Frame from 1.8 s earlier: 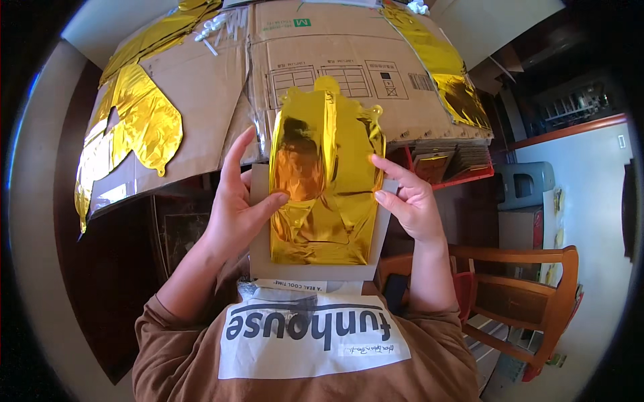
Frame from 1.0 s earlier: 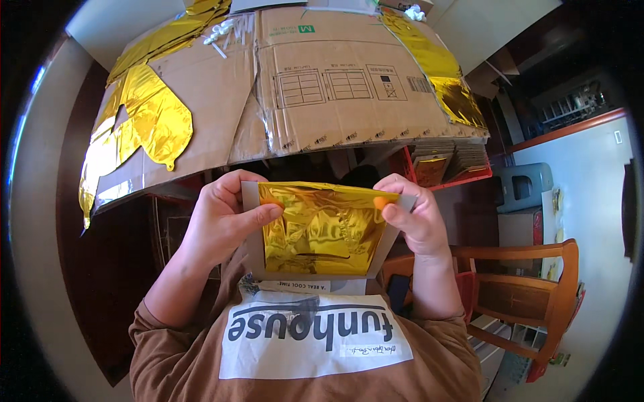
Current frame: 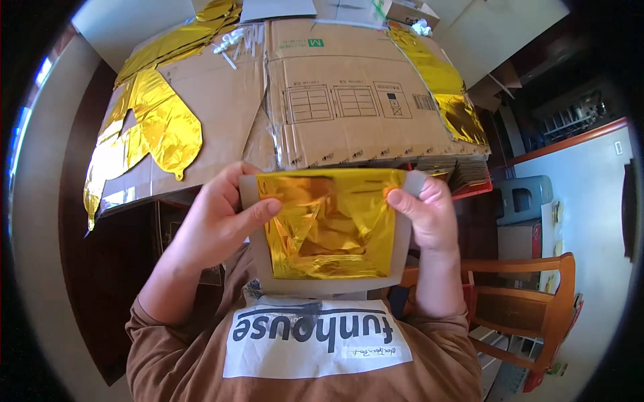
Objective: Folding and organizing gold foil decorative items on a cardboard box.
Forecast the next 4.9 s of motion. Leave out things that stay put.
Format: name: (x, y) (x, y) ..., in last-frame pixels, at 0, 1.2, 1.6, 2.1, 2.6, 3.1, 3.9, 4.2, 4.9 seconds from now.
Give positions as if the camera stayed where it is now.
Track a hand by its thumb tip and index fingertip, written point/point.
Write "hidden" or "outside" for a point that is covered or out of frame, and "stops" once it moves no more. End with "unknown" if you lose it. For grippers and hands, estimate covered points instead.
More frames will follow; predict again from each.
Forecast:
gold foil balloon: (330, 223) (334, 111) (333, 115) (332, 117) (342, 113) (349, 113) (358, 130) (363, 142) (361, 142)
gray cardboard sheet: (331, 231) (337, 130) (337, 133) (338, 134) (345, 126) (348, 131) (357, 147) (357, 160) (356, 160)
left hand: (278, 197)/(274, 179) (319, 124)/(312, 82) (320, 140)/(305, 85) (308, 120)/(304, 77) (295, 114)/(293, 80) (333, 102)/(323, 84) (328, 115)/(316, 100) (332, 127)/(321, 114) (322, 131)/(317, 126)
right hand: (389, 191)/(384, 186) (349, 110)/(366, 80) (346, 120)/(363, 88) (346, 119)/(362, 87) (386, 145)/(391, 123) (375, 170)/(382, 156) (402, 159)/(416, 159) (402, 167)/(405, 165) (404, 166)/(403, 162)

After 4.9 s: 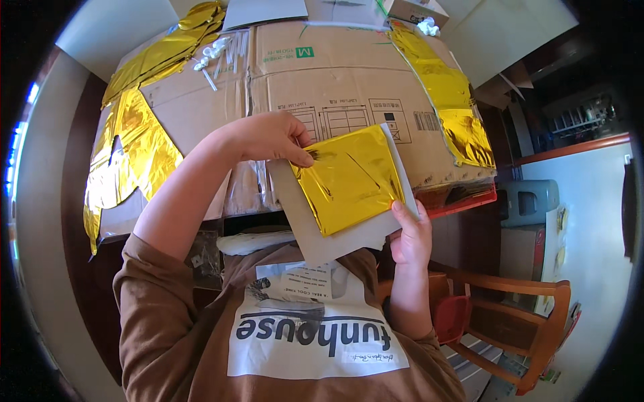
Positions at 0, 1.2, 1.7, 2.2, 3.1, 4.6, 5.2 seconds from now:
gold foil balloon: (349, 179) (338, 164) (337, 168) (334, 166) (336, 166) (331, 178) (319, 182)
gray cardboard sheet: (345, 194) (333, 180) (332, 182) (326, 181) (325, 182) (324, 189) (313, 191)
left hand: (308, 166)/(304, 157) (307, 174)/(304, 131) (305, 182)/(303, 134) (311, 181)/(306, 129) (328, 184)/(313, 125) (367, 137)/(353, 131) (352, 134)/(348, 132)
right hand: (397, 201)/(397, 192) (379, 195)/(378, 195) (389, 194)/(379, 199) (383, 194)/(373, 199) (349, 178)/(364, 130) (371, 208)/(373, 208) (370, 206)/(370, 201)

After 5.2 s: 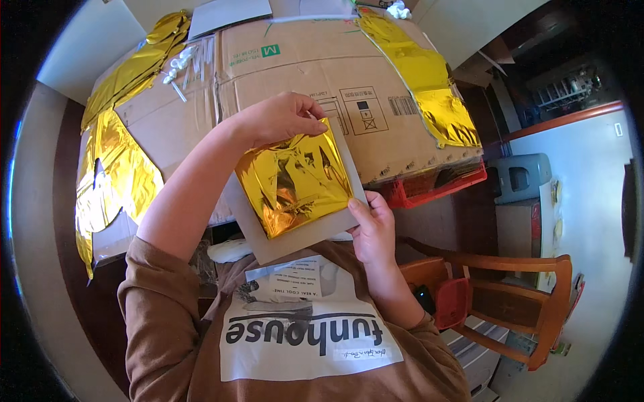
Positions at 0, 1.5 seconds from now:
gold foil balloon: (296, 181) (298, 166)
gray cardboard sheet: (292, 191) (322, 189)
left hand: (325, 128)/(322, 126) (305, 101)/(316, 85)
right hand: (352, 199)/(353, 194) (378, 199)/(380, 191)

